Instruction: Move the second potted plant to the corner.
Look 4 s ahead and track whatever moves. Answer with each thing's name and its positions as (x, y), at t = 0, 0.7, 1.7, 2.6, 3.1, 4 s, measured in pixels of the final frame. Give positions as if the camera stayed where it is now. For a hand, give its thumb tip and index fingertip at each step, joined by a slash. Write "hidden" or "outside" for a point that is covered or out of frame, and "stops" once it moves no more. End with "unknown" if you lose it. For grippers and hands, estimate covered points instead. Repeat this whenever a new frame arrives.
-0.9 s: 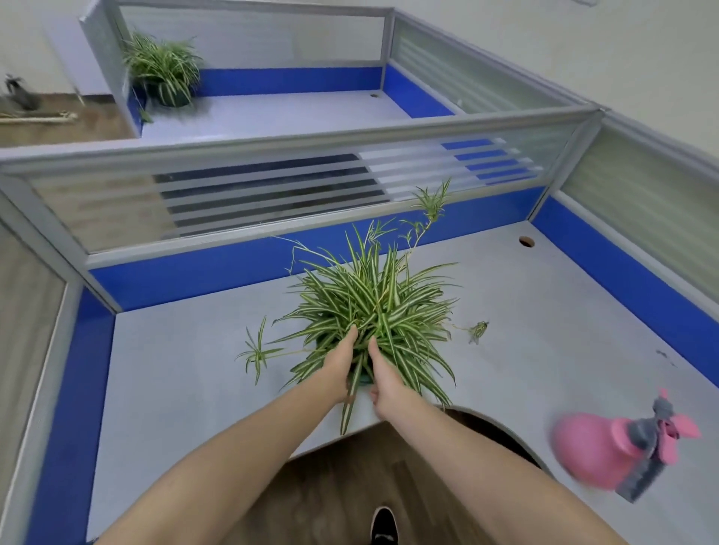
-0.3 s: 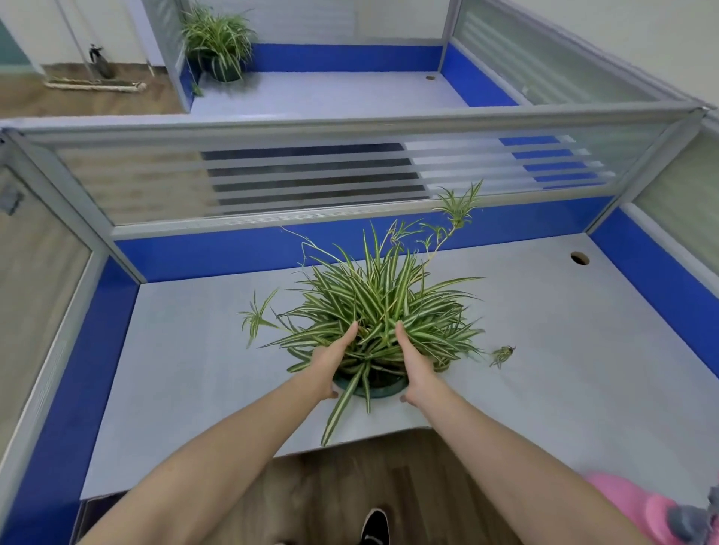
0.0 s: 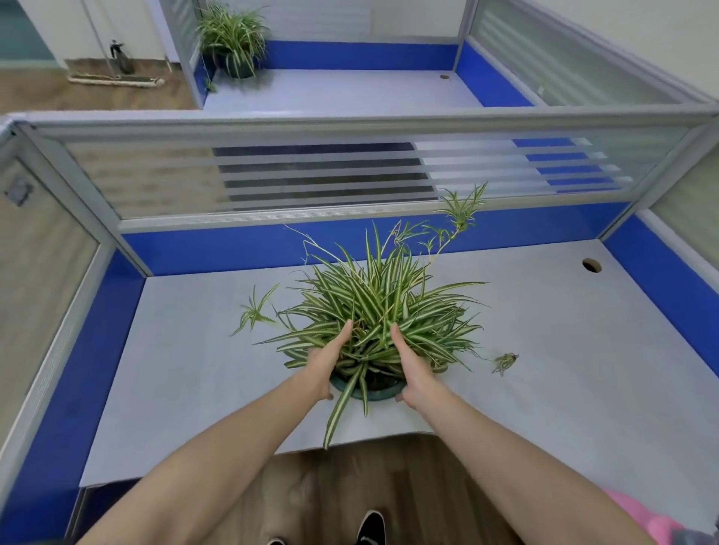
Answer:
potted spider plant: (373, 326) (317, 319) (188, 288) (152, 260) (150, 252) (151, 251)
left hand: (356, 319)/(320, 348) (297, 317)/(282, 351) (152, 283)/(155, 321) (123, 250)/(111, 295) (120, 240)/(113, 284) (120, 241)/(115, 281)
right hand: (385, 321)/(392, 351) (327, 312)/(332, 333) (195, 280)/(222, 305) (146, 249)/(159, 281) (146, 245)/(150, 270) (144, 241)/(155, 269)

